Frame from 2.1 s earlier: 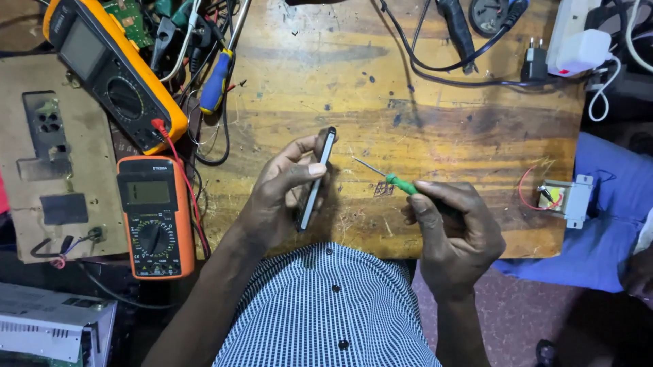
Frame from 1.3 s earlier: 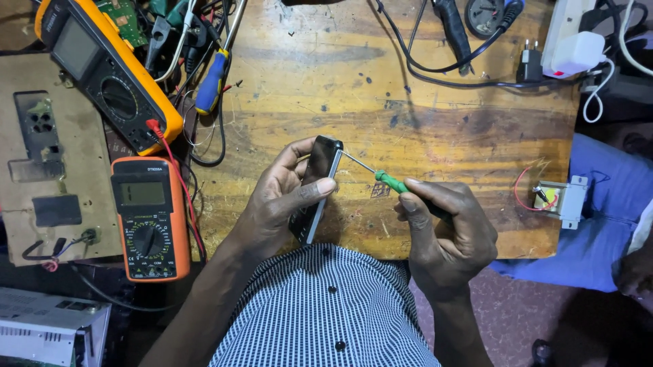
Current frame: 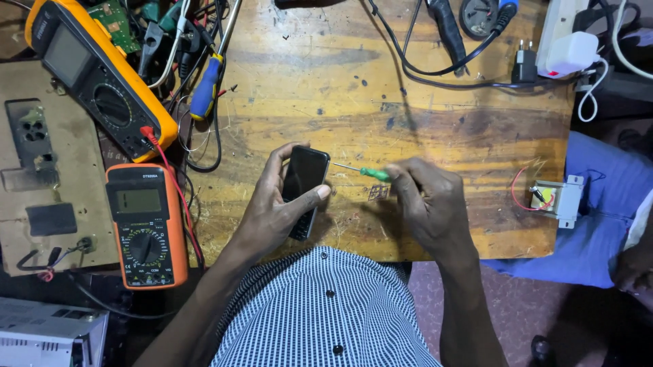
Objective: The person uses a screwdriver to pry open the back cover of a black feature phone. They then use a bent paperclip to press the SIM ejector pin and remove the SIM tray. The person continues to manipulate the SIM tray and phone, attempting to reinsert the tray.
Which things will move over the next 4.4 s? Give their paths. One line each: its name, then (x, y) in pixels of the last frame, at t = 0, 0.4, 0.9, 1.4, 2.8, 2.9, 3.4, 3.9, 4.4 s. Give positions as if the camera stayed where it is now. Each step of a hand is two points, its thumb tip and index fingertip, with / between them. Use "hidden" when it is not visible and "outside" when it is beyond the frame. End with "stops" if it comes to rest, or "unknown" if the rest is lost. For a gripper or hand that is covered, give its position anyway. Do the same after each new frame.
black feature phone: (304, 191) (305, 195) (306, 190) (307, 192) (303, 171) (309, 157) (342, 122) (351, 111) (303, 129)
green-handled screwdriver: (386, 176) (383, 178) (385, 172) (388, 172) (420, 161) (427, 153) (424, 148) (426, 150) (404, 109)
left hand: (328, 196)/(309, 144) (330, 200)/(308, 151) (329, 191)/(306, 146) (333, 192)/(305, 147) (327, 171)/(304, 137) (332, 153)/(312, 122) (360, 108)/(353, 89) (375, 106)/(348, 74) (323, 119)/(300, 90)
right hand: (392, 165)/(383, 181) (375, 177)/(379, 162) (389, 168)/(391, 162) (380, 175)/(389, 162) (415, 158)/(418, 151) (426, 150)/(428, 146) (425, 145)/(428, 140) (427, 149)/(430, 146) (408, 114)/(403, 110)

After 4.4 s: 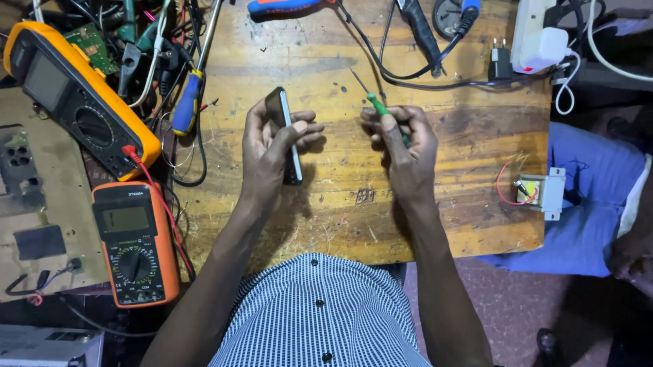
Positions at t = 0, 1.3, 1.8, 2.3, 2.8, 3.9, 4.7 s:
black feature phone: (285, 136) (289, 174) (300, 186) (304, 189) (304, 189) (305, 191) (310, 195)
green-handled screwdriver: (383, 110) (386, 142) (375, 184) (365, 185) (364, 185) (370, 171) (379, 163)
left hand: (303, 125)/(280, 98) (295, 155)/(304, 143) (296, 156)/(297, 114) (301, 161)/(298, 122) (303, 161)/(300, 122) (308, 169)/(312, 144) (314, 170)/(318, 149)
right hand: (386, 115)/(382, 111) (388, 160)/(391, 144) (374, 190)/(381, 175) (366, 188)/(368, 175) (363, 189)/(366, 176) (379, 168)/(369, 171) (385, 156)/(379, 152)

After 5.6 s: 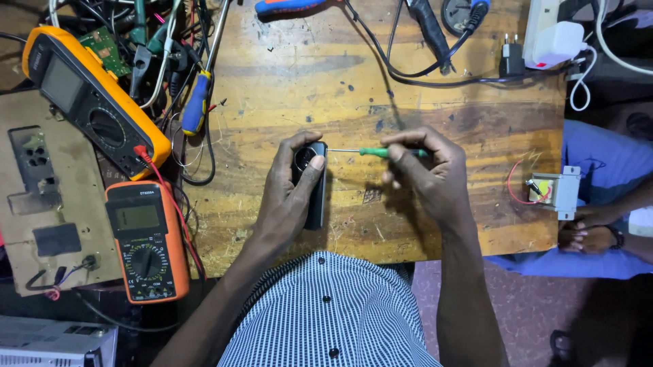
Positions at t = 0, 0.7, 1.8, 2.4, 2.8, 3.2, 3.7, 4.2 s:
black feature phone: (312, 186) (313, 168) (316, 127) (338, 102) (285, 160) (281, 166) (278, 164) (281, 154)
green-handled screwdriver: (384, 152) (386, 144) (396, 145) (424, 154) (366, 205) (345, 230) (342, 228) (341, 212)
left hand: (318, 163)/(319, 138) (334, 160)/(319, 123) (347, 128)/(346, 78) (360, 119)/(349, 71) (277, 118)/(302, 103) (280, 124)/(289, 100) (283, 129)/(278, 97) (306, 123)/(272, 91)
right hand: (390, 149)/(387, 141) (384, 141)/(388, 128) (399, 143)/(400, 134) (428, 154)/(429, 146) (372, 211)/(377, 200) (351, 234)/(355, 226) (341, 236)/(346, 227) (342, 215)/(337, 206)

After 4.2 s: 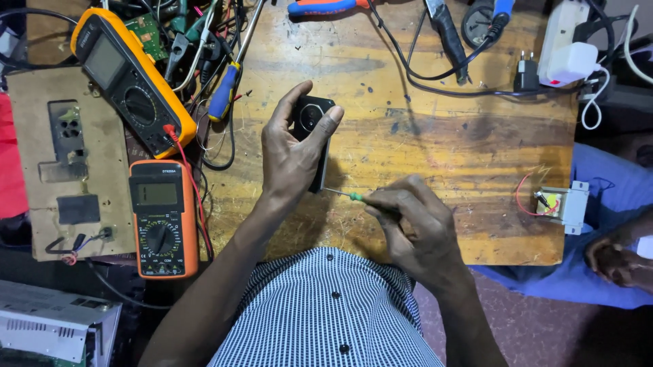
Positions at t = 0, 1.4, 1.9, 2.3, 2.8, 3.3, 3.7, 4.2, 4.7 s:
black feature phone: (313, 143) (327, 132) (322, 132) (334, 186) (369, 156) (349, 151) (324, 169) (317, 162) (315, 167)
green-handled screwdriver: (367, 201) (386, 187) (399, 186) (418, 179) (432, 172) (438, 171) (398, 170) (384, 175) (443, 199)
left hand: (342, 113)/(310, 83) (357, 107)/(322, 79) (348, 107)/(314, 83) (359, 153)/(368, 146) (379, 125)/(376, 125) (358, 114)/(362, 108) (336, 150)/(327, 131) (323, 140)/(315, 122) (324, 147)/(315, 132)
right hand: (368, 204)/(365, 195) (392, 180)/(388, 184) (395, 187)/(400, 176) (417, 175)/(420, 168) (429, 169)/(434, 162) (445, 171)/(445, 166) (407, 175)/(403, 162) (389, 185)/(384, 167) (413, 193)/(428, 198)

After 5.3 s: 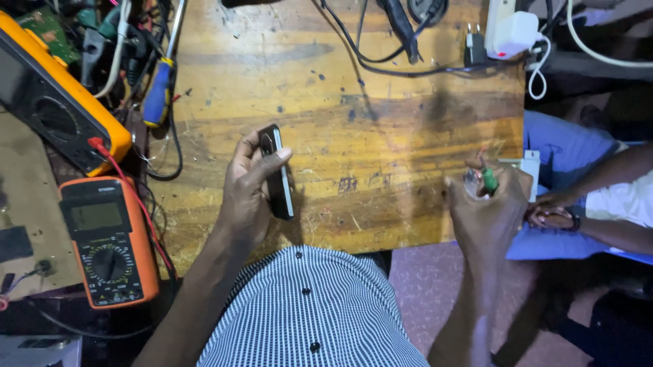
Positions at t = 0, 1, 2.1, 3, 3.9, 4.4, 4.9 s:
black feature phone: (276, 171) (281, 178) (276, 166) (287, 157) (289, 165) (283, 170) (281, 159)
green-handled screwdriver: (489, 180) (471, 165) (371, 141) (399, 179) (315, 144) (385, 167) (387, 177)
small clear plastic bag of parts: (472, 181) (386, 174) (207, 57) stops
left hand: (288, 153)/(272, 133) (296, 161)/(278, 136) (272, 139)/(280, 118) (257, 138)/(304, 122) (302, 154)/(290, 133) (299, 161)/(277, 136) (305, 157)/(272, 140)
right hand: (448, 184)/(479, 196) (412, 158)/(447, 178) (339, 147)/(353, 165) (407, 195)/(403, 168) (314, 149)/(315, 134) (376, 168)/(378, 156) (362, 174)/(360, 181)

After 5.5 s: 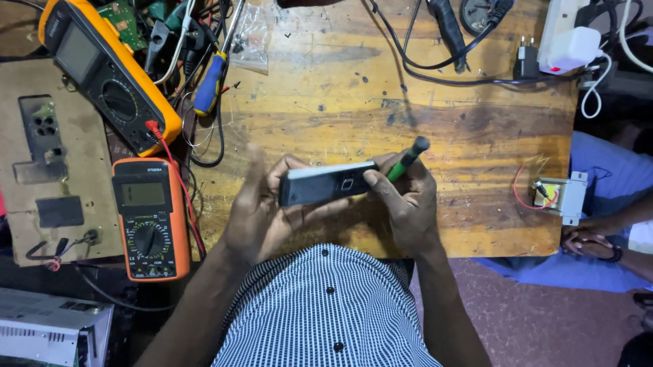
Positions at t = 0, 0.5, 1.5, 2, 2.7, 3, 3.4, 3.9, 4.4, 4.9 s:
black feature phone: (329, 183) (336, 221) (342, 214) (340, 215) (350, 219) (348, 239) (346, 269) (344, 270) (349, 268) (346, 253)
green-handled screwdriver: (402, 166) (458, 159) (475, 199) (458, 198) (462, 210) (509, 196) (483, 238) (472, 262) (465, 261) (446, 291)
left hand: (248, 150)/(316, 172) (348, 231)/(335, 170) (371, 231)/(328, 172) (356, 224)/(323, 185) (379, 241)/(336, 177) (378, 250)/(354, 172) (355, 251)/(371, 186) (343, 238)/(371, 195) (351, 236)/(366, 194) (355, 241)/(355, 198)
right hand: (370, 169)/(382, 178) (427, 163)/(415, 182) (373, 221)/(436, 233) (363, 215)/(421, 225) (375, 226)/(427, 243) (476, 216)/(463, 233) (433, 236)/(423, 218) (411, 243)/(424, 224) (409, 237)/(424, 226) (383, 249)/(399, 239)

